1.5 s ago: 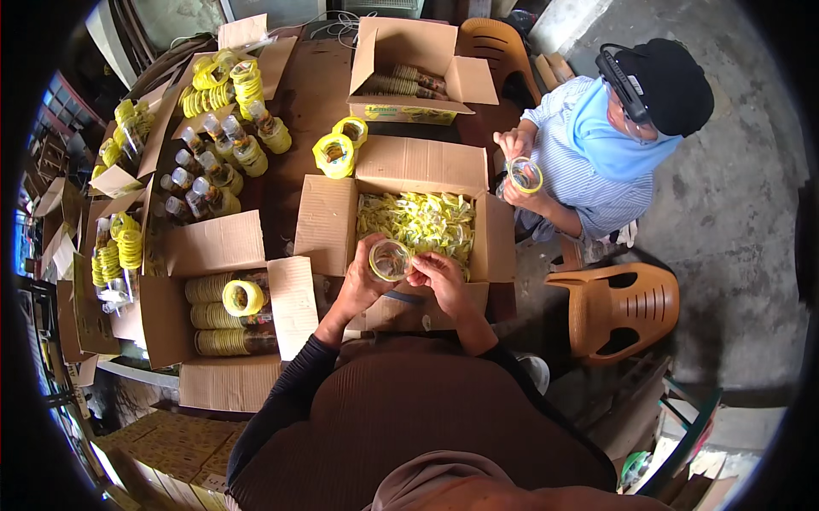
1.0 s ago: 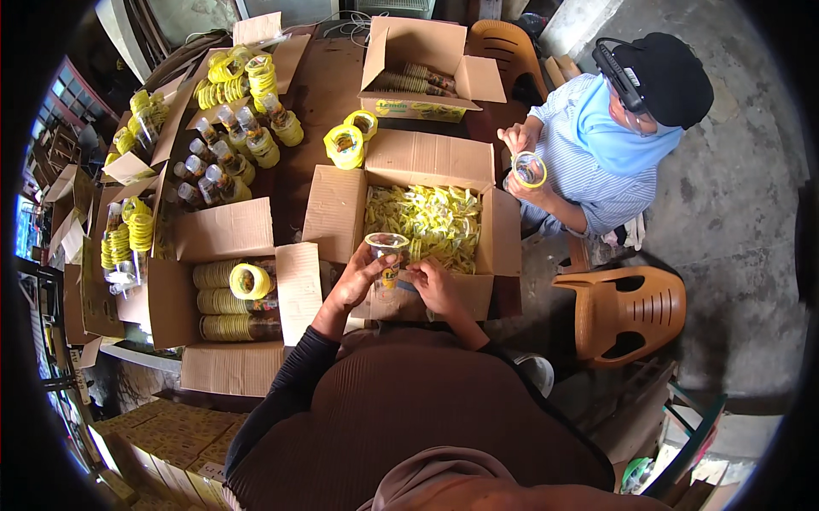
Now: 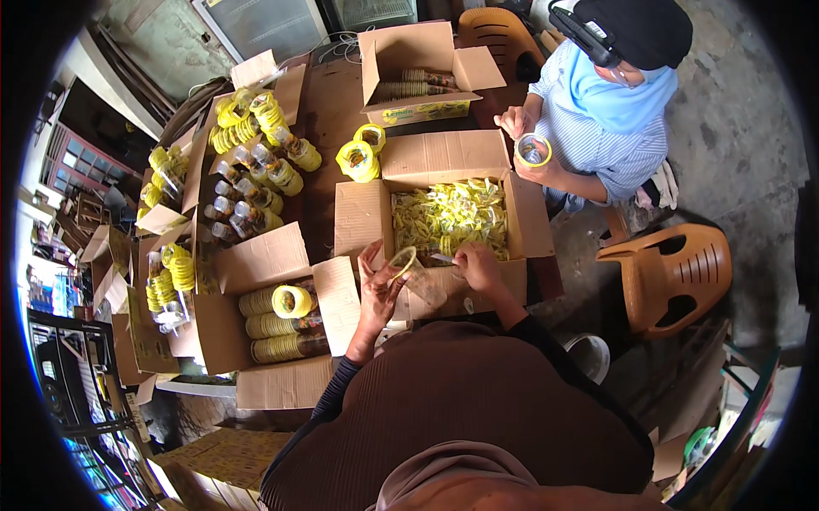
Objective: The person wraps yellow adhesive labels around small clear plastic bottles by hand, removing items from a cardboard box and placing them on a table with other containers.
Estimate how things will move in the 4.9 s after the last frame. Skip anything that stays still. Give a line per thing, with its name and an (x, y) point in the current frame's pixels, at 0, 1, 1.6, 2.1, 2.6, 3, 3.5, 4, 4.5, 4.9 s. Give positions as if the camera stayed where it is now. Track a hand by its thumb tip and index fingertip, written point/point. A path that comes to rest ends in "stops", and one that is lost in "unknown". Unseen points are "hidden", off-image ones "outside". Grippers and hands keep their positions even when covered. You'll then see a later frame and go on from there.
clear plastic cup with yellow rim: (402, 266) (433, 268) (416, 258) (428, 263) (422, 253) (431, 256) (440, 264) (428, 258) (387, 252) (256, 291)
small flat metal blade: (444, 258) hidden hidden hidden (440, 277) (449, 277) stops
left hand: (409, 272)/(406, 266) (431, 283)/(437, 276) (419, 272)/(421, 264) (429, 278)/(433, 273) (416, 272)/(428, 263) (425, 276)/(434, 268) (441, 281)/(437, 242) (436, 272)/(429, 237) (404, 265)/(376, 230) (272, 286)/(239, 284)
right hand: (454, 256)/(458, 252) (452, 259)/(452, 251) (454, 262)/(457, 256) (452, 265)/(455, 259) (453, 273)/(453, 272) (456, 250)/(454, 250) (459, 252)/(458, 252) (438, 275)/(445, 266) (448, 267)/(447, 255) (449, 284)/(447, 272)

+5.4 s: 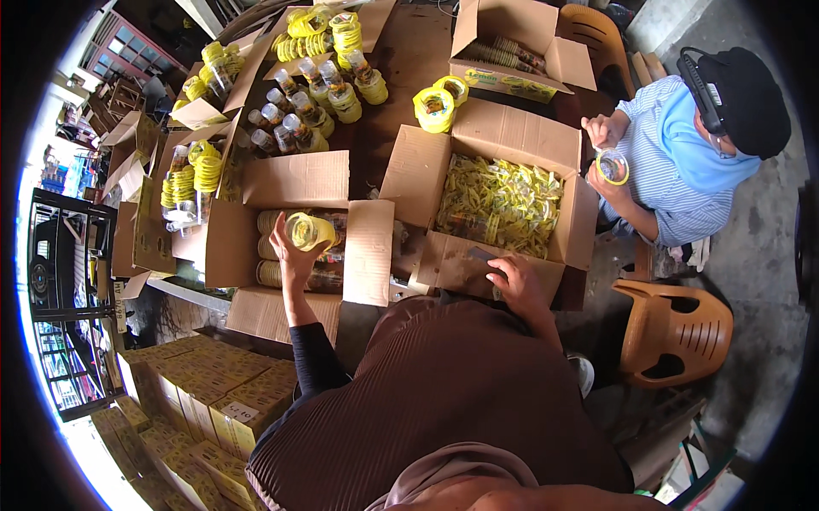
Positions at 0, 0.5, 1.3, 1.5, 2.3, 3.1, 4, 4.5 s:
clear plastic cup with yellow rim: (434, 106) (434, 106) (434, 106) (434, 106) (432, 111) (440, 107) (443, 91) (485, 189)
left hand: (321, 236)/(280, 211) (330, 217)/(308, 196) (367, 165)/(343, 141) (417, 132)/(394, 96) (430, 122)/(420, 90) (438, 120)/(446, 84) (443, 100)/(441, 66) (489, 210)/(486, 148)
right hand: (491, 273)/(493, 261) (490, 276)/(492, 265) (522, 265)/(532, 246) stops

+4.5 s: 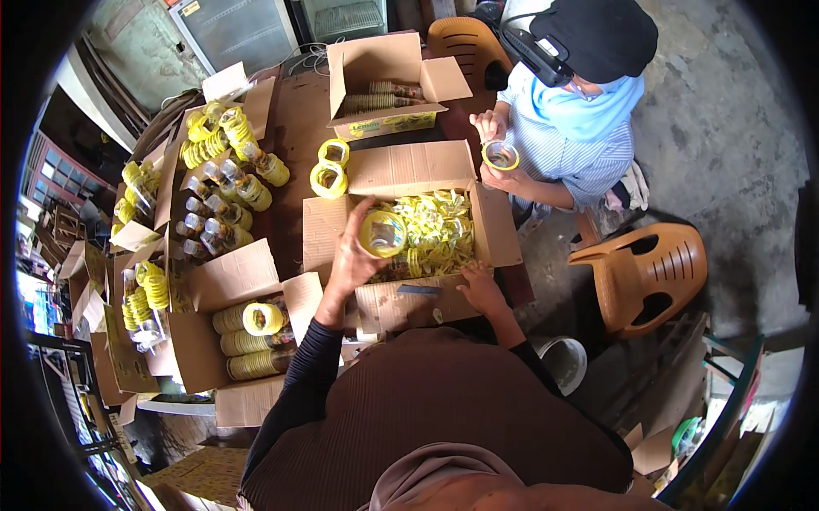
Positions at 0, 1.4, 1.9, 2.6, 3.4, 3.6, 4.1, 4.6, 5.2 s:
clear plastic cup with yellow rim: (383, 234) (411, 296) (415, 281) (392, 276) (407, 288) (408, 292) (417, 293) (418, 288) (404, 288)
left hand: (396, 250)/(373, 197) (421, 317)/(421, 286) (420, 298)/(408, 265) (398, 291)/(376, 255) (414, 306)/(401, 266) (414, 311)/(405, 282) (417, 302)/(406, 279) (420, 299)/(411, 269) (408, 304)/(390, 267)
right hand: (459, 287)/(464, 263) (420, 282)/(423, 274) (422, 258)/(426, 256) (449, 254)/(454, 251) (407, 275)/(415, 268) (411, 281)/(418, 274) (423, 261)/(428, 267) (428, 251)/(432, 257) (455, 250)/(461, 249)

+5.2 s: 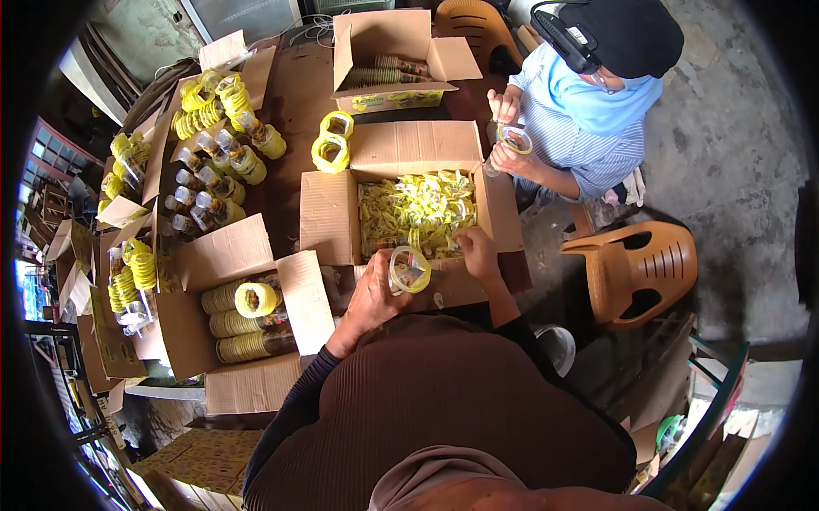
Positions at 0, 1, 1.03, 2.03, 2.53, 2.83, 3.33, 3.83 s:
left hand: (410, 287)/(393, 248) (412, 312)/(412, 273) (410, 312)/(412, 275) (406, 282)/(385, 247) (413, 281)/(400, 247) (415, 285)/(401, 253) (416, 269)/(406, 248) (418, 268)/(406, 245)
right hand: (457, 233)/(463, 232) (411, 274)/(419, 265) (411, 275)/(419, 266) (446, 234)/(455, 235) (408, 257)/(418, 247) (410, 261)/(419, 254) (429, 237)/(432, 243) (438, 228)/(436, 240)

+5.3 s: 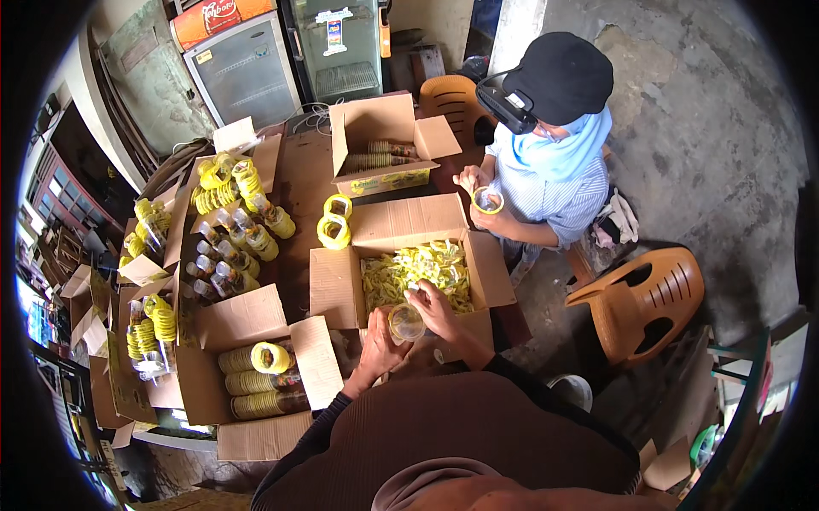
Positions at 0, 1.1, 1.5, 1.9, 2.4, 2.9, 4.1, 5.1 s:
clear plastic cup with yellow rim: (406, 323) (421, 336) (404, 342) (381, 331) (399, 327) (399, 333) (406, 196) (412, 305)
left hand: (412, 335)/(388, 304) (429, 348)/(418, 323) (410, 353)/(399, 329) (396, 340)/(380, 321) (413, 339)/(392, 310) (418, 344)/(391, 317) (420, 208)/(387, 166) (427, 311)/(401, 286)
right hand: (405, 292)/(415, 294) (422, 297)/(421, 302) (460, 275)/(459, 280) (423, 278)/(426, 275) (459, 313)/(459, 298) (457, 322)/(460, 311) stops

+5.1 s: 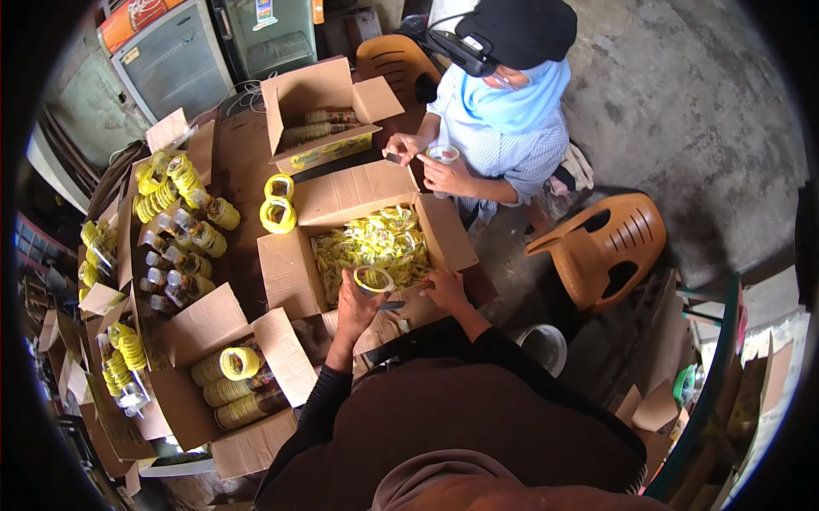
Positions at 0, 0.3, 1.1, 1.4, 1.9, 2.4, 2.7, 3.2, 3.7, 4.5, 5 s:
clear plastic cup with yellow rim: (371, 282) (368, 297) (386, 292) (403, 306) (398, 321) (395, 314) (396, 306) (392, 296) (359, 287) (388, 274) (385, 271)
left hand: (387, 286)/(356, 264) (382, 304)/(348, 276) (395, 304)/(381, 277) (406, 326)/(396, 288) (410, 340)/(383, 297) (411, 316)/(386, 291) (393, 297)/(380, 284) (372, 284)/(372, 276) (341, 281)/(342, 277) (360, 288)/(363, 258) (394, 287)/(371, 261)
right hand: (420, 291)/(424, 279) (420, 294)/(424, 282) (419, 279)/(415, 269) (401, 290)/(393, 279) (399, 300)/(395, 295) (399, 294)/(396, 288) (400, 283)/(397, 279) (397, 271)/(395, 267) (394, 260)/(401, 251) (400, 261)/(399, 259) (416, 261)/(406, 249)

